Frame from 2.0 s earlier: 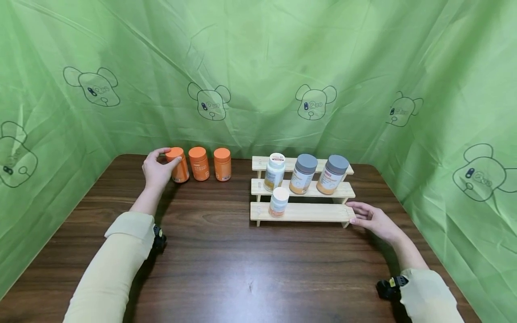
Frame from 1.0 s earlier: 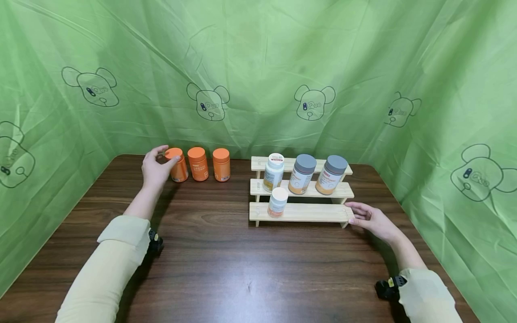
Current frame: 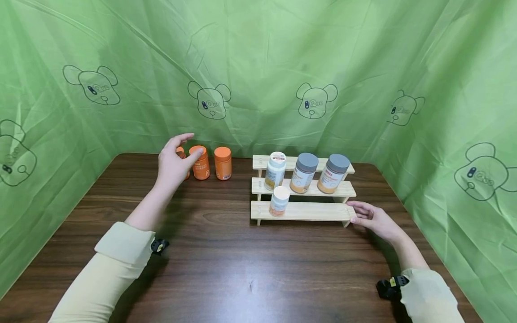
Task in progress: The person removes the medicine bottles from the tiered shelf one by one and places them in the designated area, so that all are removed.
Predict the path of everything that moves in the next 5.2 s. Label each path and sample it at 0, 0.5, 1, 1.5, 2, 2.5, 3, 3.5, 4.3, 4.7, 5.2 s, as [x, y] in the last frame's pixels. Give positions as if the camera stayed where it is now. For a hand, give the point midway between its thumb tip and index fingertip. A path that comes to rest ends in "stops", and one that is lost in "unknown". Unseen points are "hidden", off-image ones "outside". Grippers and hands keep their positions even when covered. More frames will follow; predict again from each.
white medicine bottle with yellow label and printed cap: [275, 170] [275, 170] [275, 170] [275, 170] [275, 170] [275, 170] [275, 172] [273, 172] [257, 175] [245, 177] [231, 178]
left hand: [195, 141] [217, 141] [241, 143] [259, 146] [276, 151] [285, 155] [284, 158] [283, 158] [264, 160] [251, 162] [234, 163]

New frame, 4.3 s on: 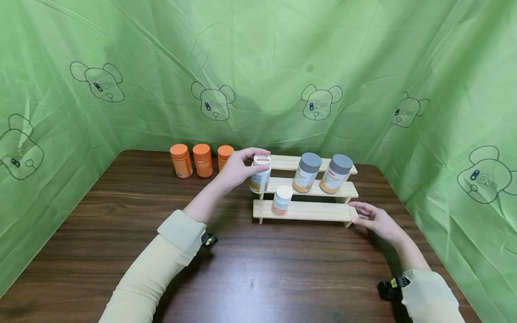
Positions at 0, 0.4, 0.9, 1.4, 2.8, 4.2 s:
white medicine bottle with yellow label and printed cap: [260, 174] [248, 175] [235, 176] [227, 178] stops
left hand: [268, 160] [255, 161] [238, 162] [229, 164] [224, 165] [247, 151]

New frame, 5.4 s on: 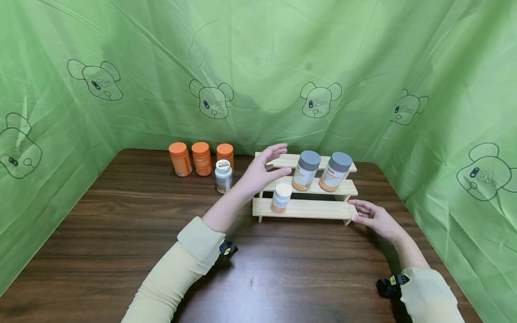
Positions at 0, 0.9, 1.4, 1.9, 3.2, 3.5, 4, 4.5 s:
gray-capped medicine bottle with white and orange label: [305, 170] [305, 170] [305, 170] [306, 171] [290, 160] [282, 158] [267, 153] [250, 155]
left hand: [288, 156] [307, 157] [311, 157] [310, 158] [296, 145] [288, 143] [271, 138] [252, 139]

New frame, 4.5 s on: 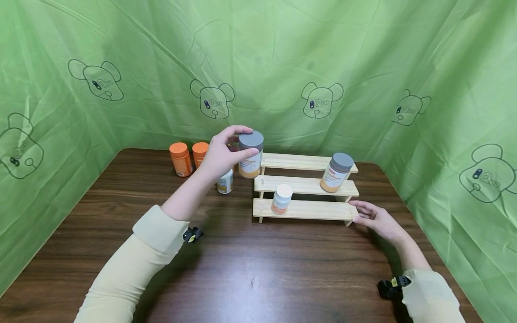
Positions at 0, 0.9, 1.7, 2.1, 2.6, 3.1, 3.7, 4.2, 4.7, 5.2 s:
gray-capped medicine bottle with white and orange label: [250, 155] [221, 159] [201, 171] [199, 172] [201, 176] stops
left hand: [253, 139] [220, 147] [199, 158] [196, 159] [198, 164] [198, 165] [199, 155] [210, 150] [229, 147] [256, 146]

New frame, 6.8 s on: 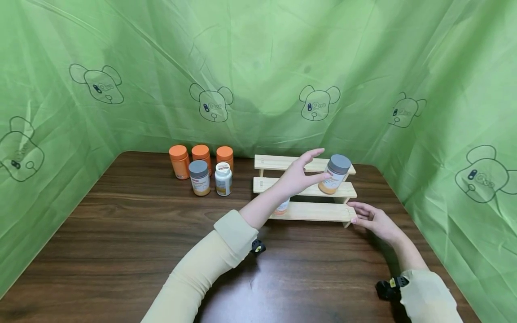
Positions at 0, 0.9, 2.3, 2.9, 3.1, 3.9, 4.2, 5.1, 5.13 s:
gray-capped medicine bottle with white and orange label: [334, 174] [334, 174] [334, 176] [338, 180] [339, 180] [331, 173] [327, 169] [309, 167] [307, 167]
left hand: [328, 162] [340, 163] [340, 165] [346, 169] [347, 170] [339, 160] [335, 155] [314, 152] [312, 152]

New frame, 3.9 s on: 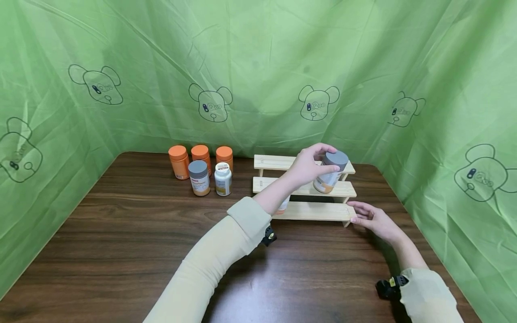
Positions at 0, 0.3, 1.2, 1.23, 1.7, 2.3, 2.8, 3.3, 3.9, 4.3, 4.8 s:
gray-capped medicine bottle with white and orange label: [330, 172] [326, 169] [308, 166] [307, 166] [290, 164] [269, 165] [248, 170] [220, 170] [196, 172] [183, 171] [176, 172]
left hand: [339, 159] [334, 155] [313, 151] [312, 151] [294, 149] [270, 150] [246, 154] [216, 156] [189, 160] [176, 159] [168, 161]

